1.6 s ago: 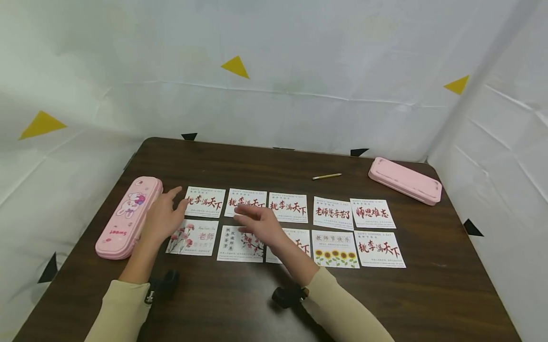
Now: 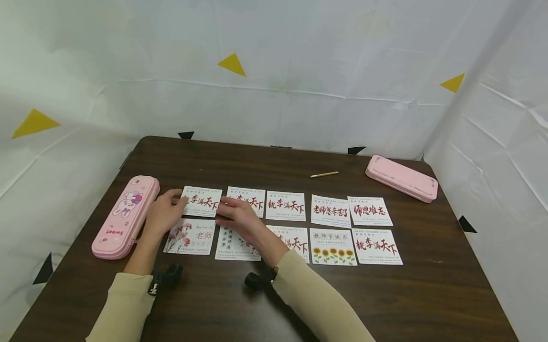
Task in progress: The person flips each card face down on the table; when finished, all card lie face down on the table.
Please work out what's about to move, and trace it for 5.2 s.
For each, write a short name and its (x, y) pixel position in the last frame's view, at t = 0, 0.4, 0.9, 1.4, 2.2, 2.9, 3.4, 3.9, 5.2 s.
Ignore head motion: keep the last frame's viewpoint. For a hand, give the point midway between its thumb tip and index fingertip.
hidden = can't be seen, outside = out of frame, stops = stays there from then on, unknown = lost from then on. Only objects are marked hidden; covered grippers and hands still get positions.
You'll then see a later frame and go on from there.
left hand: (189, 193) (185, 192) (186, 192) (184, 187) (185, 192) (187, 196) (188, 198) (188, 198) (232, 197)
right hand: (225, 201) (226, 198) (226, 200) (225, 198) (224, 203) (219, 204) (217, 205) (222, 203) (268, 199)

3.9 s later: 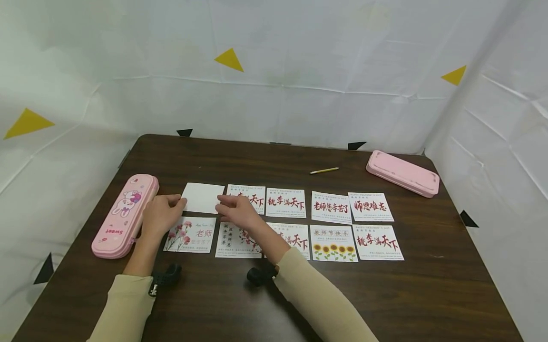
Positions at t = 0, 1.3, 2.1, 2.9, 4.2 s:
left hand: (187, 196) (232, 195) stops
right hand: (222, 201) (268, 196) stops

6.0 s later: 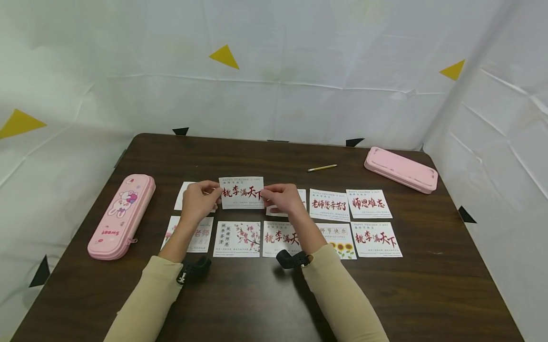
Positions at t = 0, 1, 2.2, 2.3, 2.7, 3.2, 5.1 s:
left hand: (226, 188) (228, 196) (231, 195) (231, 194) (240, 191) (269, 196) (274, 194)
right hand: (264, 190) (262, 198) (264, 197) (266, 195) (290, 190) (307, 197) (307, 191)

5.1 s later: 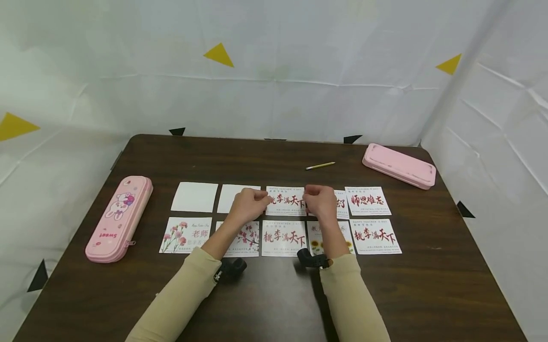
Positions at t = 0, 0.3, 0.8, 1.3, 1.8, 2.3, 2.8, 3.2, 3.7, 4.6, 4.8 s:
right hand: (305, 190) (307, 189) (306, 189) (305, 185) (307, 182) (305, 195) (305, 200) (306, 201) (304, 201) (315, 198) (335, 195)

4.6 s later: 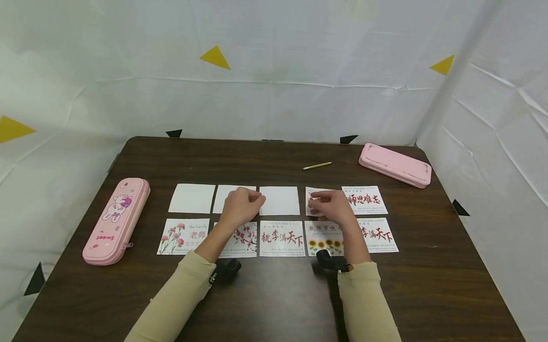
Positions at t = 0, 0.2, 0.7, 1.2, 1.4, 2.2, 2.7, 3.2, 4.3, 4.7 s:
left hand: (266, 195) (270, 194) (300, 197) (309, 195) (309, 195) (307, 194) (308, 193) (310, 188) (309, 200) (310, 206)
right hand: (312, 198) (332, 195) (346, 200) (347, 200) (346, 200) (347, 200) (345, 198) (347, 192) (344, 196) (342, 198)

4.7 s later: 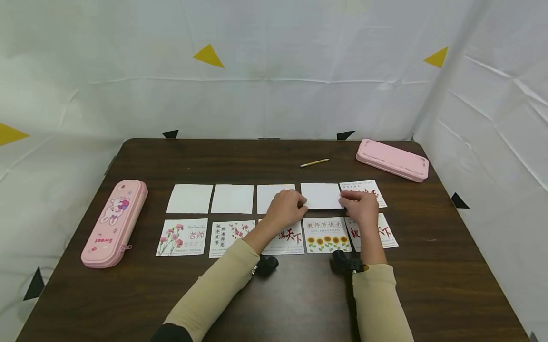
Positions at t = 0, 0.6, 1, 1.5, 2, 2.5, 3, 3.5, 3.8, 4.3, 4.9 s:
left hand: (308, 203) (308, 203) (309, 200) (328, 199) (350, 202) (351, 200) (348, 197) (344, 195) stops
right hand: (340, 194) (340, 195) (343, 194) (373, 190) (379, 192) (379, 193) (383, 195) (381, 189) (382, 186) (389, 182) (386, 189)

